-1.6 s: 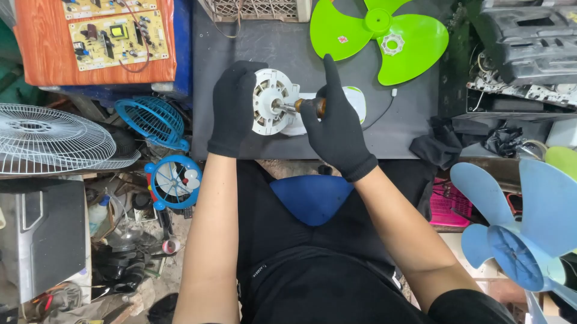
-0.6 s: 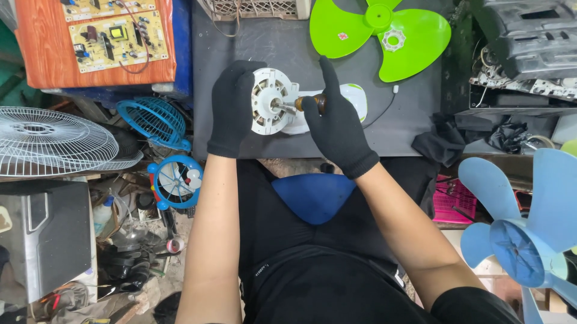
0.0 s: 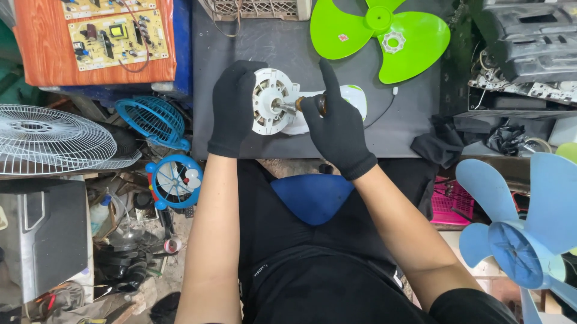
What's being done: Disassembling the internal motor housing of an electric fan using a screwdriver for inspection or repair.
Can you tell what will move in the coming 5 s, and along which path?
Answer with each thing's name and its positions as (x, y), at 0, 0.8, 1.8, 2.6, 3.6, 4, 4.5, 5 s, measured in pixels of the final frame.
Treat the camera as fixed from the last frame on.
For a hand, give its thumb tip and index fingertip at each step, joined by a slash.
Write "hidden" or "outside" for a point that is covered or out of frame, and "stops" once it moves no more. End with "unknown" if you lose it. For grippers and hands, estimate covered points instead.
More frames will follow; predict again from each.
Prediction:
right hand: (306, 102)/(323, 62) (309, 105)/(331, 66) (313, 107)/(319, 66) (315, 100)/(309, 79) (314, 102)/(320, 60) (310, 106)/(318, 66) (308, 99)/(325, 61) (308, 103)/(321, 62)

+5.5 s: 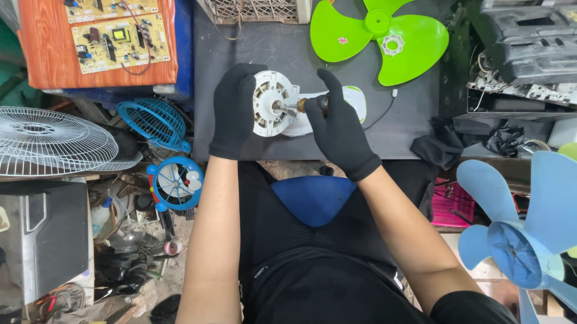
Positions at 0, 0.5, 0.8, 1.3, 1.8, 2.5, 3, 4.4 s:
amber-handled screwdriver: (306, 105) (309, 109) (310, 109) (323, 96) (321, 112) (307, 115) (304, 110) (299, 120)
right hand: (311, 102)/(320, 72) (315, 103)/(319, 81) (321, 100)/(316, 94) (326, 99)/(333, 81) (297, 111)/(300, 105) (286, 109)/(288, 98) (289, 112)/(287, 98) (288, 113)/(283, 102)

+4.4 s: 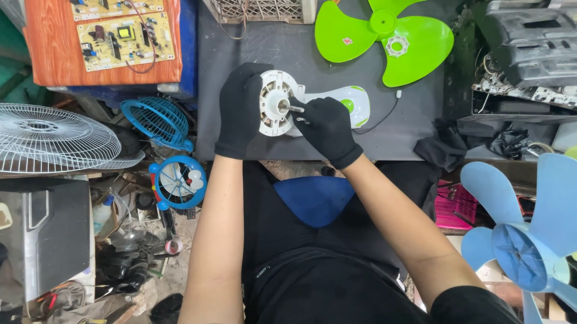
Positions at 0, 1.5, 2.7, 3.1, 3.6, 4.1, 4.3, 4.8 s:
white fan motor housing with stand: (285, 104) (283, 107) (290, 90) (288, 86) (288, 94) (283, 103) (283, 104) (290, 114)
amber-handled screwdriver: (305, 121) (303, 110) (344, 68) (357, 65) (381, 82) (351, 102) (351, 104) (324, 130)
left hand: (257, 71)/(268, 72) (258, 74)/(272, 77) (267, 70)/(270, 61) (265, 68)/(268, 59) (261, 72)/(264, 61) (254, 78)/(258, 68) (256, 80)/(259, 70) (262, 93)/(267, 79)
right hand: (294, 113)/(289, 102) (288, 114)/(296, 101) (334, 74)/(339, 69) (344, 67)/(346, 62) (374, 73)/(369, 75) (354, 90)/(351, 83) (361, 90)/(343, 92) (325, 123)/(321, 112)

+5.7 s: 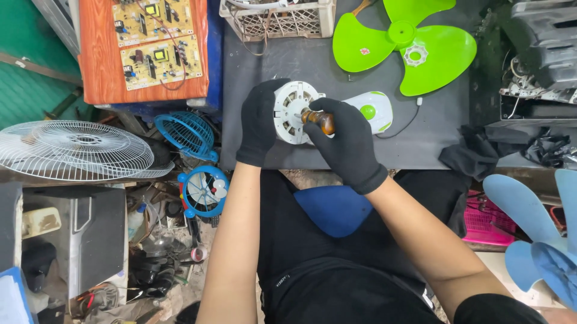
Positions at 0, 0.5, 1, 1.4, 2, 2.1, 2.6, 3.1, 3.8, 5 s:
amber-handled screwdriver: (316, 119) (313, 109) (308, 113) (306, 119) (302, 115) (301, 114) (305, 113) stops
right hand: (307, 123)/(316, 104) (318, 99)/(313, 96) (295, 115)/(298, 96) (289, 113)/(289, 103) (298, 116)/(285, 89) (297, 111)/(282, 88) (299, 110)/(289, 82) (303, 110)/(298, 80) (304, 104)/(300, 83) (299, 110)/(298, 73)

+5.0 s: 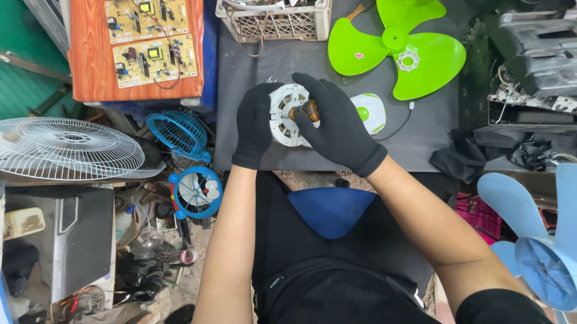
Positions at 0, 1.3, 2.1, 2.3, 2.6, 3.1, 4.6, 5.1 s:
right hand: (296, 110)/(296, 74) (295, 113)/(290, 76) (299, 107)/(298, 71) (292, 111)/(296, 69) stops

